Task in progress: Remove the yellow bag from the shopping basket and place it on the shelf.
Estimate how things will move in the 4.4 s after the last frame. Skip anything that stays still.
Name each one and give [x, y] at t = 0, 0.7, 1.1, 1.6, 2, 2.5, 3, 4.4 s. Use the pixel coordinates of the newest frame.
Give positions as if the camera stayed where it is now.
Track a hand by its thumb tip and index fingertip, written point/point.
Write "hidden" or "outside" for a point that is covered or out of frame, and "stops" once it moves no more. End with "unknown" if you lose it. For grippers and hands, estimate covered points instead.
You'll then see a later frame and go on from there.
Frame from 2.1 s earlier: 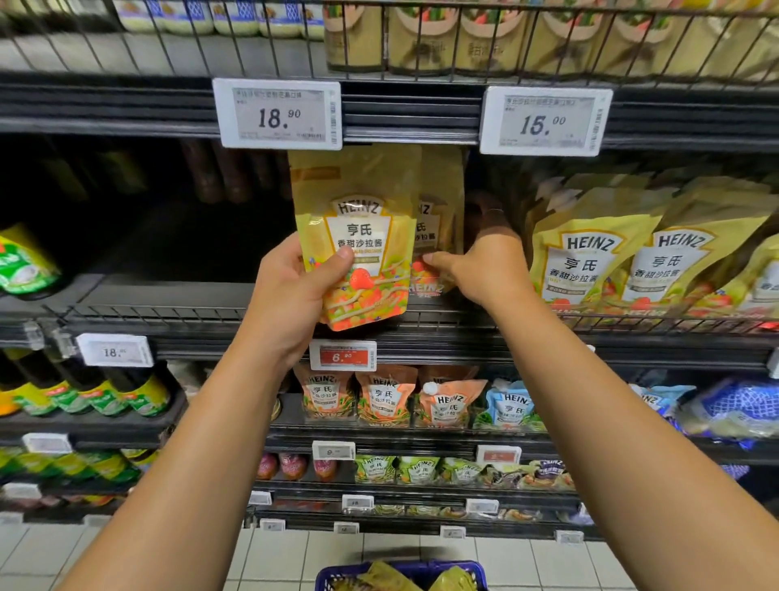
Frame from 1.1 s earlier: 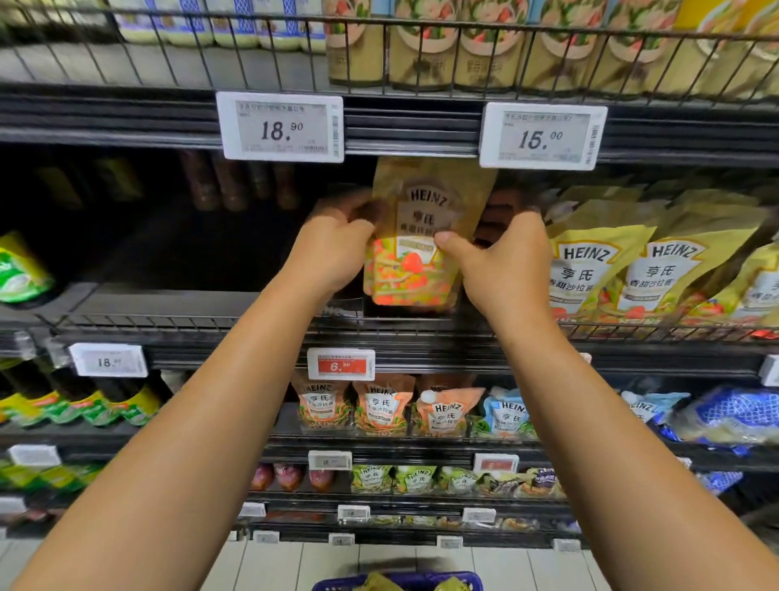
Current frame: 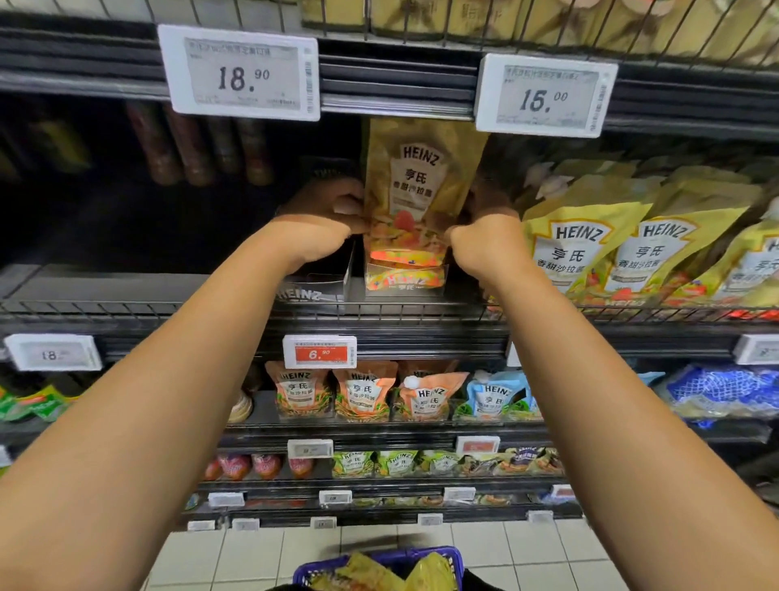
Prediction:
yellow Heinz pouch: [416, 191] [438, 189] [454, 178] [431, 181] [436, 188] [412, 178] [420, 212] [425, 213]
empty clear Heinz tray: [316, 262] [316, 262] [316, 262] [316, 262] [316, 262] [316, 262] [316, 262] [285, 244]
left hand: [365, 228]/[370, 210] [390, 205]/[389, 185] [383, 214]/[380, 183] [397, 188]/[399, 186] [390, 193]/[395, 163] [379, 154]/[392, 144] [370, 174]/[379, 159] [370, 208]/[369, 202]
right hand: [444, 227]/[454, 193] [452, 230]/[460, 211] [460, 226]/[468, 212] [460, 223]/[464, 227] [459, 229]/[462, 208] [436, 206]/[447, 181] [427, 228]/[444, 220] [417, 245]/[438, 248]

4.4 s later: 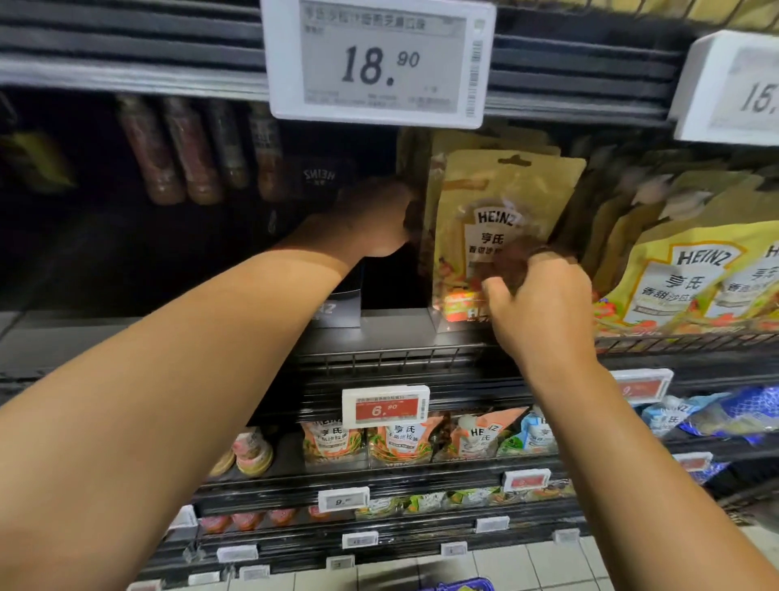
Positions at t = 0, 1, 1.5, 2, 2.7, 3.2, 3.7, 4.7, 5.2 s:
yellow Heinz pouch: [497, 234] [505, 239] [453, 226] [449, 216] [467, 220] [489, 229] [492, 226] [521, 236] [516, 244]
clear Heinz tray with yellow pouches: [465, 299] [436, 301] [397, 293] [397, 289] [401, 290] [402, 295] [408, 300] [414, 323] [528, 356]
empty clear Heinz tray: [326, 274] [152, 262] [133, 274] stops
left hand: [421, 228]/[415, 220] [274, 252]/[265, 193] [318, 227]/[309, 217] [307, 258]/[295, 257] [288, 250]/[287, 258] [327, 266]/[291, 268] [344, 288]/[291, 300] [322, 314]/[262, 261] [357, 511]/[363, 501]
right hand: [489, 271]/[510, 274] [477, 326]/[461, 324] [491, 322]/[494, 327] [414, 271]/[462, 263] [420, 251]/[438, 253] [459, 287]/[503, 269] [489, 295]/[497, 274] [495, 310]/[516, 267] [615, 425]/[618, 391]

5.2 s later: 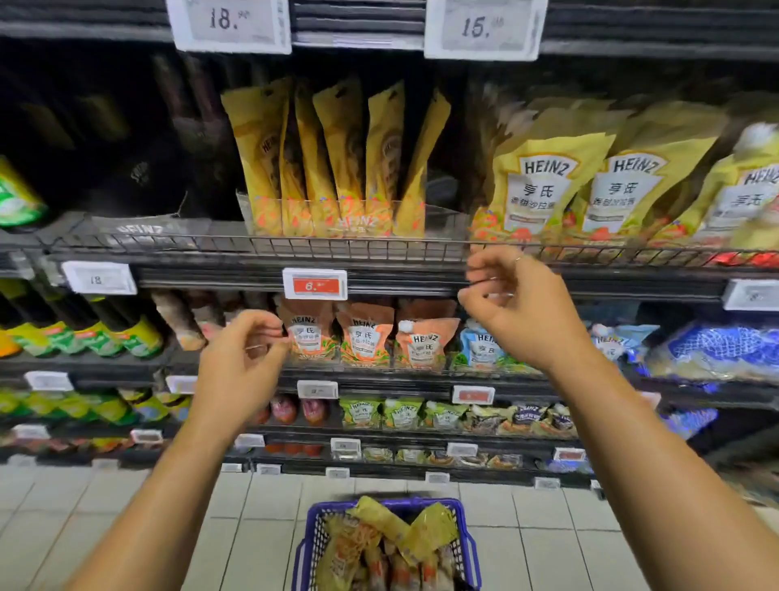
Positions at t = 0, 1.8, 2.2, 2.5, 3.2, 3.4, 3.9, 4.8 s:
yellow Heinz pouch: [428, 531] [434, 557] [456, 585] [464, 528] [471, 357] [466, 316] [487, 173] [437, 138]
yellow Heinz pouch: [344, 546] [349, 538] [323, 580] [302, 545] [337, 351] [316, 303] [290, 270] [296, 296]
left hand: [283, 344]/[282, 332] [353, 533]/[344, 537] [315, 576]/[322, 580] [295, 548]/[307, 543] [351, 369]/[343, 347] [326, 313]/[321, 311] [286, 277]/[293, 260] [291, 302]/[298, 294]
right hand: [461, 293]/[466, 269] [430, 557]/[438, 560] [455, 584]/[451, 587] [463, 531]/[454, 530] [466, 350]/[458, 347] [469, 293]/[462, 291] [481, 158]/[497, 160] [449, 138]/[465, 113]

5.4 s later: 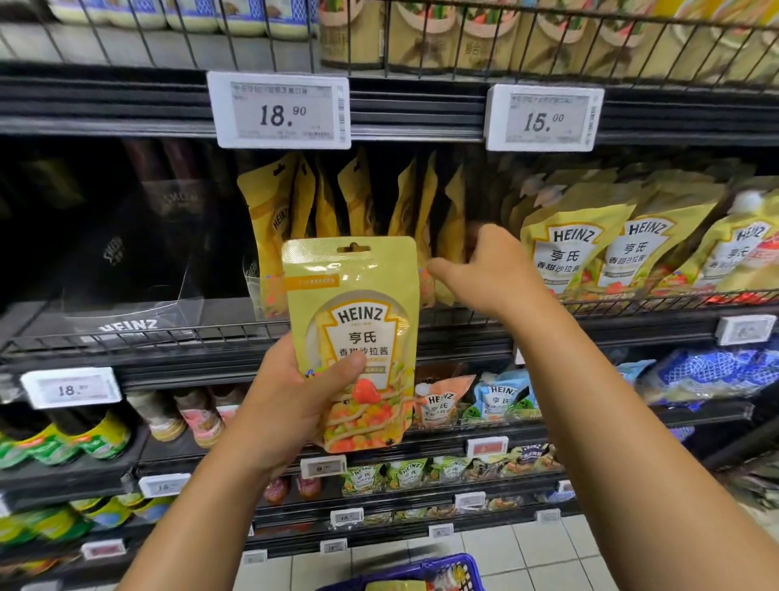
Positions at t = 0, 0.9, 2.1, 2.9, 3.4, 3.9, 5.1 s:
yellow Heinz pouch: [452, 232] [466, 221] hidden hidden hidden hidden hidden
yellow Heinz pouch: [357, 344] [537, 302] [457, 204] [443, 224] [432, 223] [444, 224] [425, 218]
clear Heinz tray with yellow pouches: [365, 286] [365, 286] [365, 286] [366, 289] [357, 289] [362, 283] [387, 268]
left hand: [363, 354]/[362, 331] [424, 242]/[391, 225] [443, 237]/[431, 251] [274, 248]/[258, 236] [307, 289]/[265, 278] [305, 280]/[268, 283] [353, 227]/[349, 217]
right hand: [428, 257]/[449, 253] [525, 338]/[551, 302] [459, 232]/[484, 219] [457, 248]/[476, 204] [454, 259]/[471, 229] [448, 267]/[465, 261] [397, 276]/[404, 274]

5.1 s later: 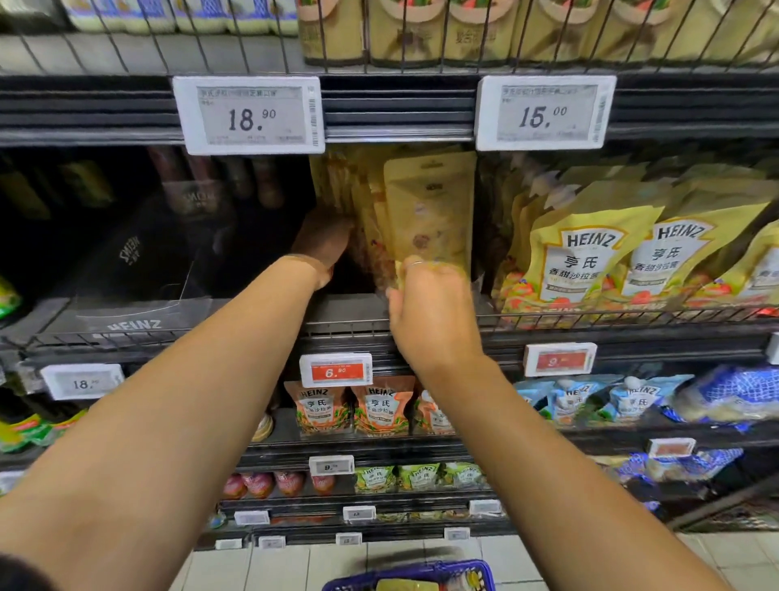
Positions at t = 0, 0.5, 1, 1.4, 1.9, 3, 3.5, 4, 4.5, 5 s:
yellow Heinz pouch: [431, 219] [440, 226] [440, 243] [434, 225] [427, 220] [379, 221] [387, 229] [391, 230] [446, 231] [439, 233]
clear Heinz tray with yellow pouches: [389, 271] [394, 281] [382, 274] [428, 300] [428, 300] [428, 300] [401, 294] [397, 295] [435, 299] [434, 292]
empty clear Heinz tray: [158, 266] [158, 266] [158, 266] [158, 266] [158, 266] [158, 266] [158, 266] [158, 266] [158, 266] [138, 270]
left hand: [357, 227]/[357, 217] [377, 259]/[381, 275] [352, 214]/[357, 218] [422, 256]/[401, 229] [426, 269]/[385, 260] [368, 262]/[359, 259] [374, 267]/[359, 238] [369, 288]/[378, 276] [414, 293]/[435, 281] [115, 234]/[72, 256]
right hand: [395, 280]/[403, 279] [408, 243]/[448, 255] [469, 224]/[481, 227] [457, 205]/[463, 216] [438, 246]/[464, 212] [416, 274]/[423, 221] [433, 252]/[434, 236] [423, 257]/[448, 225] [455, 261]/[490, 251] [205, 293]/[234, 270]

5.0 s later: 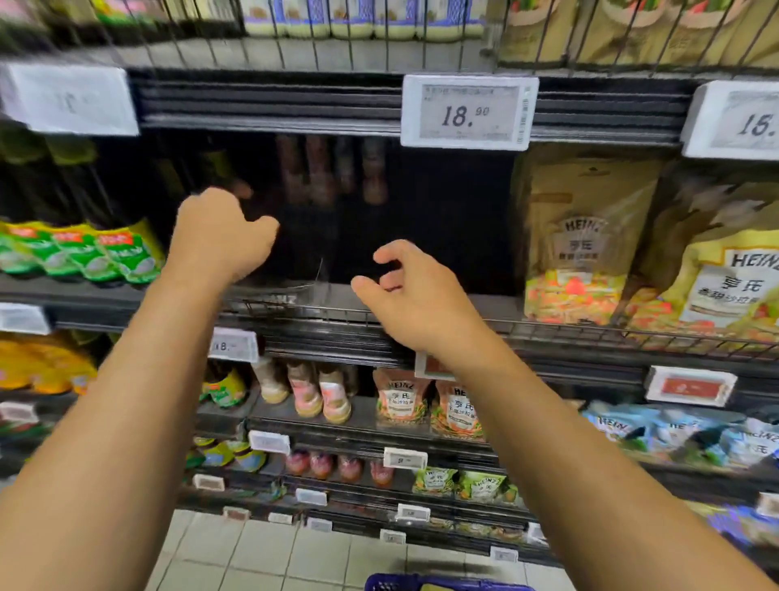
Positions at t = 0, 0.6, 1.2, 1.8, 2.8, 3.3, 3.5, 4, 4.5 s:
yellow Heinz pouch: outside outside outside outside outside outside outside outside [651, 437]
yellow Heinz pouch: hidden hidden outside outside outside outside outside outside [527, 475]
empty clear Heinz tray: [274, 250] [411, 252] [465, 254] stops
left hand: [268, 216]/[231, 232] [384, 274]/[372, 270] [428, 249]/[405, 233] outside outside outside outside outside outside/[518, 504]
right hand: [354, 276]/[372, 257] [419, 291]/[439, 285] [508, 310]/[513, 292] outside outside outside outside outside [693, 513]/[618, 461]

